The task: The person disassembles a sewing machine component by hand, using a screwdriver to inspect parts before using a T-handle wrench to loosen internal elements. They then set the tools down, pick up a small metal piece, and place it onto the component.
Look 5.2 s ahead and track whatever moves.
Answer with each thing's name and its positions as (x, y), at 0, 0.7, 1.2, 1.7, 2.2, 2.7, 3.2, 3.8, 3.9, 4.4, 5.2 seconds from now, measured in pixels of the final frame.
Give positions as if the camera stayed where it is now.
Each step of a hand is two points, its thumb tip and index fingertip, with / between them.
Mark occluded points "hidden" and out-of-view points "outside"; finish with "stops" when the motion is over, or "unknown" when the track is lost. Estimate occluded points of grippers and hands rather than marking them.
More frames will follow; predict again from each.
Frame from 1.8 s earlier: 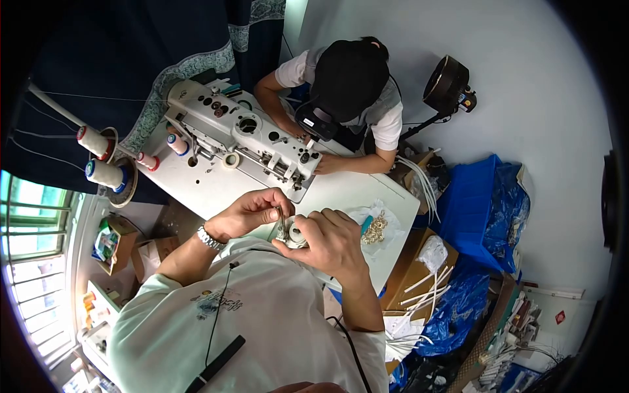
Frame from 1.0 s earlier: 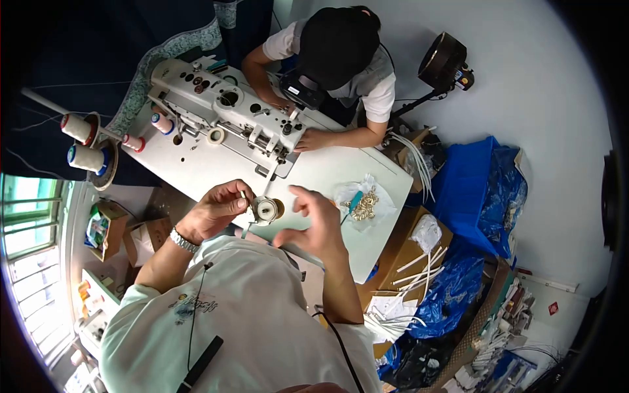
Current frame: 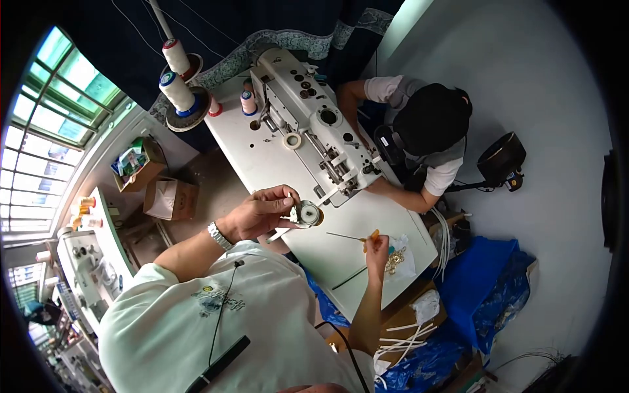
round metal sewing machine component with yellow wheel: (308, 213) (318, 215) (316, 218) (315, 225) (304, 218) (303, 216) (305, 219) (311, 214) (308, 212) (309, 222) (303, 209)
orange T-handle wrench: (361, 239) (369, 248) (365, 251) (362, 258) (347, 259) (344, 264) (349, 275) (355, 269) (351, 267) (329, 279) (320, 256)
left hand: (290, 198)/(297, 200) (301, 200)/(306, 203) (298, 205)/(304, 206) (303, 207)/(308, 212) (296, 185)/(296, 205) (291, 180)/(291, 200) (294, 181)/(296, 203) (311, 173)/(318, 199) (311, 172)/(314, 198) (314, 185)/(310, 205) (303, 176)/(305, 194)
right hand: (366, 238)/(373, 239) (387, 249)/(393, 238) (382, 249)/(387, 242) (375, 248)/(376, 253) (361, 249)/(362, 257) (350, 255)/(361, 262) (350, 271)/(363, 272) (354, 261)/(366, 265) (346, 259)/(359, 266) (331, 269)/(338, 281) (326, 273)/(315, 249)

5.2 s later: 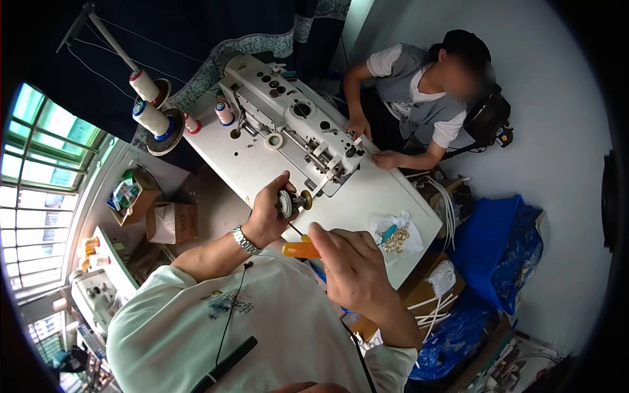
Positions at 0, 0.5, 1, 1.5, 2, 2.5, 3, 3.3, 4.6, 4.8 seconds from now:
round metal sewing machine component with yellow wheel: (291, 203) (293, 207) (301, 215) (308, 208) (320, 196) (328, 202) (328, 206) (329, 208) (325, 184) (327, 184)
orange T-handle wrench: (303, 244) (347, 258) (343, 253) stops
left hand: (285, 171)/(289, 188) (289, 178)/(291, 193) (301, 183)/(301, 201) (301, 178)/(310, 196) (308, 176)/(321, 190) (317, 187)/(318, 199) (322, 192)/(314, 203) (325, 191)/(313, 206) (320, 158)/(328, 161) (321, 160)/(329, 164)
right hand: (319, 260)/(300, 237) (360, 267)/(354, 262) (352, 264)/(351, 251) (304, 225)/(310, 208) (328, 197)/(332, 186) (338, 199)/(336, 190) (340, 202)/(335, 192) (343, 201)/(335, 193) (347, 179)/(335, 175) (349, 178)/(337, 175)

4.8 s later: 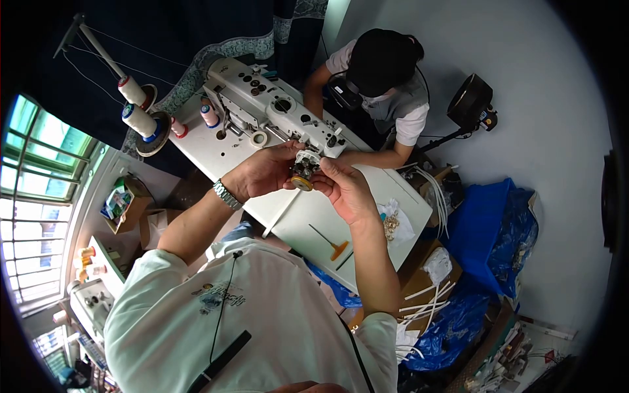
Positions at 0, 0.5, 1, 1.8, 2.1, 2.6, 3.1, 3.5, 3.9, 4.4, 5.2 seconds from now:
round metal sewing machine component with yellow wheel: (306, 169) (309, 169) (315, 174) stops
left hand: (298, 146)/(307, 149) (300, 143)/(300, 154) (302, 154)/(302, 161) (305, 159)/(306, 164) (308, 159)/(309, 165) (308, 162)/(306, 166) (307, 164)/(306, 169) (306, 161)/(307, 166) (307, 161)/(307, 167) (310, 162)/(308, 167) (308, 158)/(311, 161)
right hand: (327, 161)/(316, 160) (333, 161)/(317, 158) (333, 176)/(323, 155) (327, 183)/(324, 157) (329, 185)/(325, 157) (331, 187)/(322, 161) (328, 190)/(322, 161) (329, 189)/(322, 160) (329, 188)/(322, 161) (326, 187)/(323, 160) (329, 183)/(323, 158)

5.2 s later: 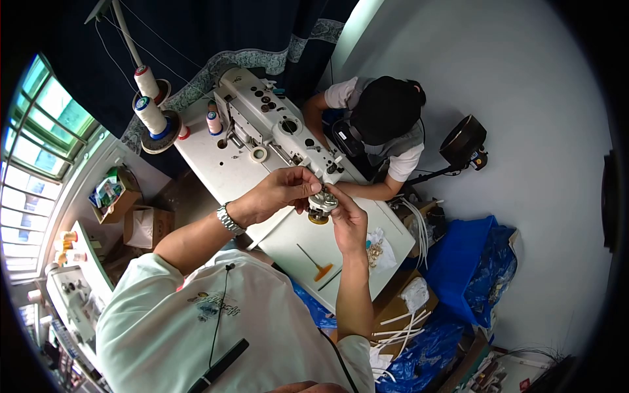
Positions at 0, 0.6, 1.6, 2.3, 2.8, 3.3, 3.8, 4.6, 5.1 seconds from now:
round metal sewing machine component with yellow wheel: (321, 204) (315, 193) (313, 193) (314, 192) (315, 192) (314, 184) (306, 197) (303, 205) (299, 200)
orange T-handle wrench: (318, 266) (318, 266) (318, 266) (318, 266) (318, 266) (318, 266) (318, 266) (324, 260) (362, 258)
left hand: (318, 185)/(318, 188) (310, 177)/(317, 176) (308, 175)/(316, 178) (308, 176)/(318, 178) (308, 178)/(319, 177) (301, 167)/(314, 172) (297, 187)/(311, 180) (294, 217)/(305, 191) (291, 200)/(302, 186)
right hand: (333, 210)/(328, 186) (329, 187)/(321, 179) (326, 186)/(323, 180) (323, 190)/(324, 179) (324, 192)/(325, 178) (315, 205)/(327, 179) (346, 227)/(348, 222) (323, 262)/(326, 260) (349, 272)/(365, 253)

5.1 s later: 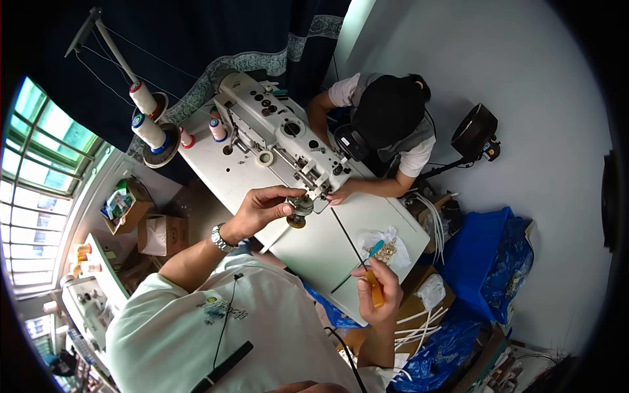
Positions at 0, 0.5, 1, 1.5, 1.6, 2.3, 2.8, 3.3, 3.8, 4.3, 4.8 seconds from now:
round metal sewing machine component with yellow wheel: (300, 208) (300, 208) (300, 208) (302, 200) (301, 199) (301, 198) (297, 198) (294, 196) (290, 186) (282, 155) (312, 162)
orange T-handle wrench: (366, 268) (347, 269) (351, 267) (353, 254) (352, 256) (357, 249) (351, 243) (349, 237) (370, 230) (318, 256) (313, 250)
right hand: (354, 282)/(370, 261) (340, 274)/(344, 262) (342, 276)/(351, 258) (381, 257)/(385, 234) (380, 262)/(380, 233) (379, 257)/(366, 243) (373, 252)/(361, 241) (374, 243)/(358, 238) (392, 238)/(377, 231) (322, 269)/(318, 262) (313, 161)/(318, 150)

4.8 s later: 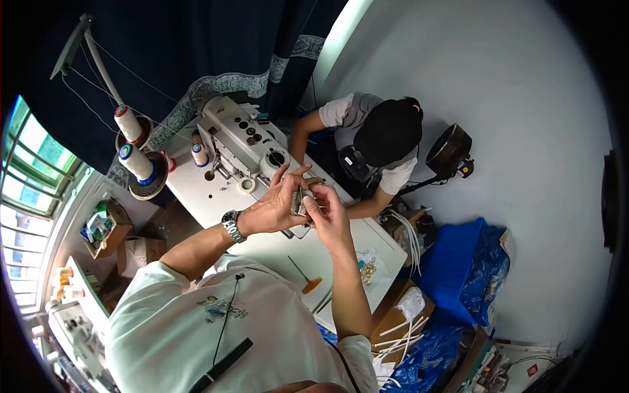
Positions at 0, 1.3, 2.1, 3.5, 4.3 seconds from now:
round metal sewing machine component with yellow wheel: (304, 199) (297, 172) (303, 173) (309, 176) (311, 176)
left hand: (309, 218)/(307, 187) (294, 153)/(298, 159) (303, 173)/(313, 158) (306, 156)/(307, 169) (312, 162)/(308, 170)
right hand: (305, 199)/(309, 188) (308, 157)/(302, 159) (303, 181)/(325, 145) (325, 164)/(314, 157) (326, 167)/(316, 158)

